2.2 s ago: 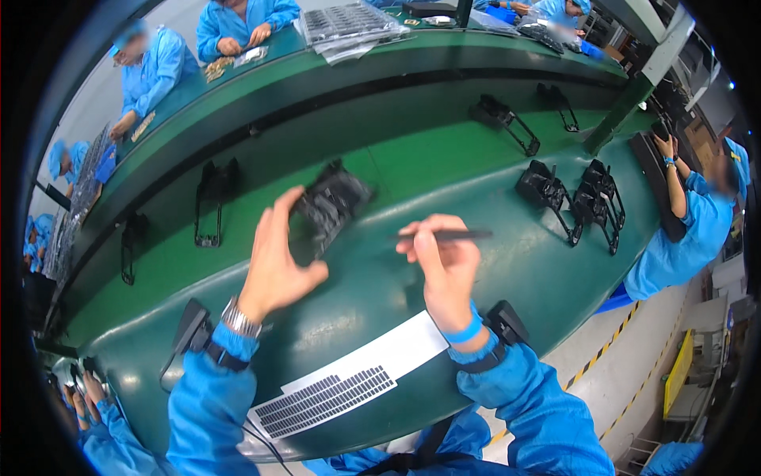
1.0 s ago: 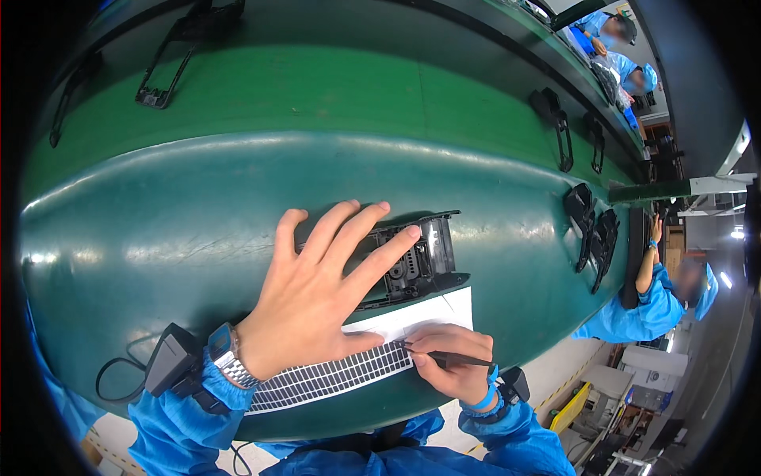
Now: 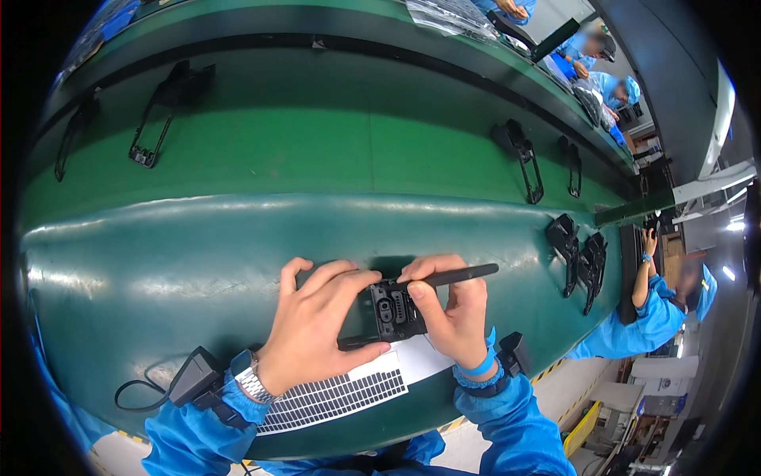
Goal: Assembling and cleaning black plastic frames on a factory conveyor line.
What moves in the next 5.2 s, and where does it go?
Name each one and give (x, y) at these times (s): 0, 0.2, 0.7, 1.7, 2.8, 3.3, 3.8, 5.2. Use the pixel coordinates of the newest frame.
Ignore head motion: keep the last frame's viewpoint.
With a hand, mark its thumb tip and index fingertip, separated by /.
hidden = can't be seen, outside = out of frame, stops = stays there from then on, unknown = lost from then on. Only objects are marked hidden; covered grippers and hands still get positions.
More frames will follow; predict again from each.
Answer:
black tweezers: (449, 276) (446, 278) (446, 277) (535, 260) (523, 256) (406, 391) (396, 379) (425, 379)
black plastic frame: (383, 312) (384, 313) (385, 312) (364, 292) (249, 88) stops
black plastic frame: (521, 157) (521, 157) (521, 157) (521, 157) (422, 133) (360, 299) (382, 303) (392, 309)
left hand: (380, 348)/(373, 280) (379, 348)/(371, 278) (382, 348)/(372, 279) (371, 334)/(371, 269) (419, 114)/(414, 116) (345, 285)/(361, 265) (342, 358)/(374, 294) (336, 379)/(377, 296)
right hand: (407, 285)/(415, 272) (403, 282)/(410, 269) (401, 283)/(410, 271) (527, 247)/(526, 239) (518, 238)/(514, 233) (371, 400)/(372, 387) (361, 386)/(364, 371) (386, 384)/(392, 374)

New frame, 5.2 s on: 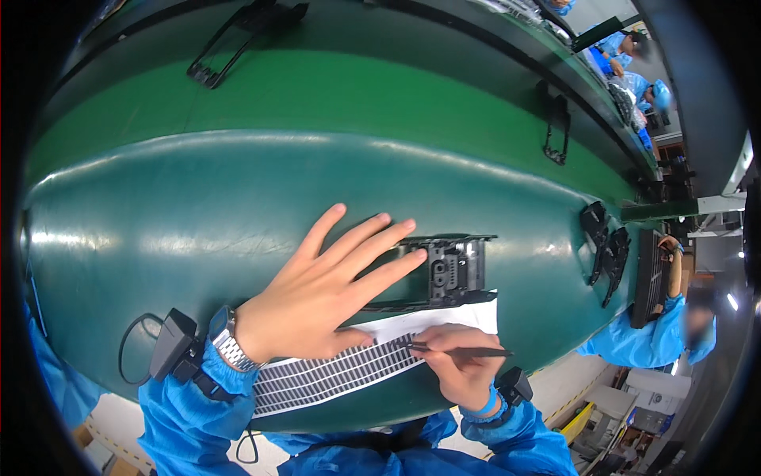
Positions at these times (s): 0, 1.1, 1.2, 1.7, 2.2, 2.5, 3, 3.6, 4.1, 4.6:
black tweezers: (461, 351) (503, 273) (502, 275) (499, 273) (498, 275) (507, 266) (568, 246) (554, 244) (538, 321) (432, 353)
black plastic frame: (428, 274) (421, 282) (419, 283) (418, 281) (417, 282) (417, 279) (359, 91) (280, 39) stops
black plastic frame: (554, 123) (554, 123) (554, 123) (554, 123) (554, 123) (554, 123) (554, 123) (437, 72) (389, 209) (424, 256)
left hand: (364, 345)/(424, 255) (405, 323)/(418, 239) (403, 324)/(416, 240) (403, 323)/(415, 245) (405, 322)/(418, 259) (402, 319)/(417, 255) (366, 126)/(359, 48) (478, 109)/(442, 47) (381, 265)/(402, 180) (370, 329)/(414, 228)
right hand: (419, 354)/(427, 342) (451, 261)/(468, 254) (448, 262)/(465, 255) (448, 261)/(465, 254) (450, 261)/(465, 256) (463, 256)/(477, 248) (572, 233)/(564, 227) (550, 223)/(543, 216) (486, 302)/(506, 291) (392, 356)/(392, 341)

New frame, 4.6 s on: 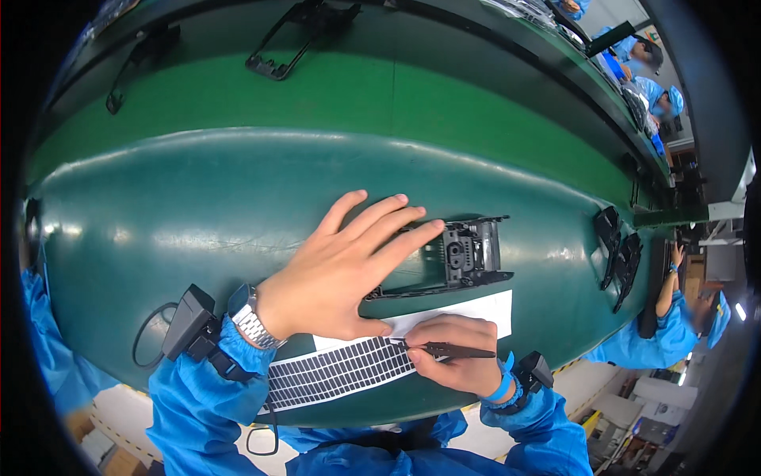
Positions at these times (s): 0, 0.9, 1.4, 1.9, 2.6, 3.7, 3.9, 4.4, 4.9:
black tweezers: (449, 350) (451, 352) (468, 341) (520, 243) (515, 246) (532, 239) (581, 237) (560, 223) (609, 287)
black plastic frame: (442, 257) (437, 256) (444, 255) (441, 273) (439, 272) (434, 271) (430, 217) (353, 30) (290, 36)
left hand: (390, 324)/(437, 226) (394, 330)/(442, 230) (397, 324)/(444, 226) (401, 313)/(418, 240) (402, 315)/(420, 243) (404, 308)/(437, 246) (403, 260)/(440, 185) (416, 69)/(433, 18) (577, 250)/(602, 251)
right hand: (411, 352)/(411, 337) (415, 353)/(415, 343) (427, 352)/(430, 337) (478, 243)/(491, 233) (469, 247)/(482, 235) (499, 232)/(509, 224) (574, 221)/(569, 214) (555, 202)/(553, 194) (619, 247)/(629, 246)

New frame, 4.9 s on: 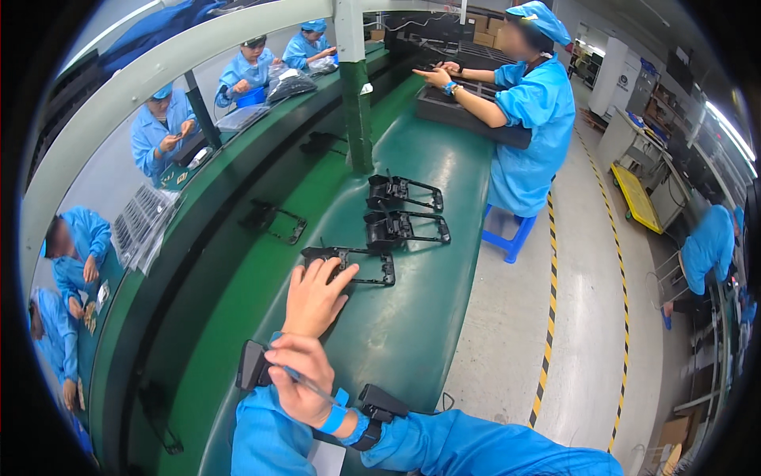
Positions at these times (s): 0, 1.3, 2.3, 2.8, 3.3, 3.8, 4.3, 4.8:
black tweezers: (307, 383) (265, 457) (273, 458) (299, 441) (302, 417) (343, 451) (355, 443) (356, 443)
black plastic frame: (347, 264) (259, 466) (260, 461) (260, 461) (261, 453) (253, 462) stops
white sheet of black stickers: (327, 458) (327, 458) outside outside outside stops
left hand: (343, 298)/(351, 268) outside outside/(340, 475) outside (297, 471)/(234, 451) outside outside/(335, 474) outside
right hand: (268, 365)/(270, 349) (261, 468)/(250, 442) (250, 470)/(240, 457) (280, 457)/(271, 443) (289, 430)/(281, 415) (336, 463)/(327, 457) (349, 454)/(342, 448) (350, 453)/(344, 450)

